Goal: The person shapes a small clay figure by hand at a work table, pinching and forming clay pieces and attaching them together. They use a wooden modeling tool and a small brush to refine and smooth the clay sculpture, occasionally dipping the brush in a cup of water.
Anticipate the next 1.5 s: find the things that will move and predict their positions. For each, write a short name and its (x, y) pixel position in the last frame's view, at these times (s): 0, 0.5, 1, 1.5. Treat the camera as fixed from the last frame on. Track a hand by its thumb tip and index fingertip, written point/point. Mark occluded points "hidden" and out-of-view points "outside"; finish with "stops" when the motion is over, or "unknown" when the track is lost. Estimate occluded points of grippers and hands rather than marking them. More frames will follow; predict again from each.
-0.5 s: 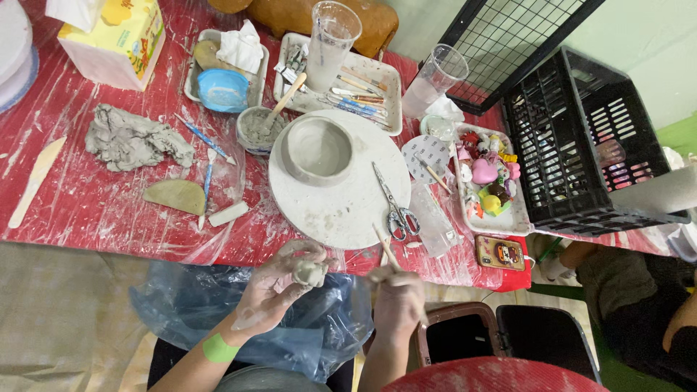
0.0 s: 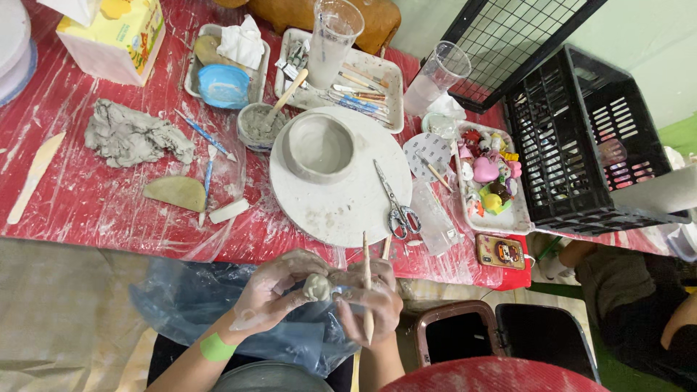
small gray clay figure: (317, 287) (320, 285) (320, 276) (324, 271)
wooden modeling tool: (368, 287) (374, 295) (378, 287) (370, 262)
right hand: (337, 292)/(351, 291) (351, 305)/(357, 299) (336, 291)/(356, 293) (340, 285)/(360, 268)

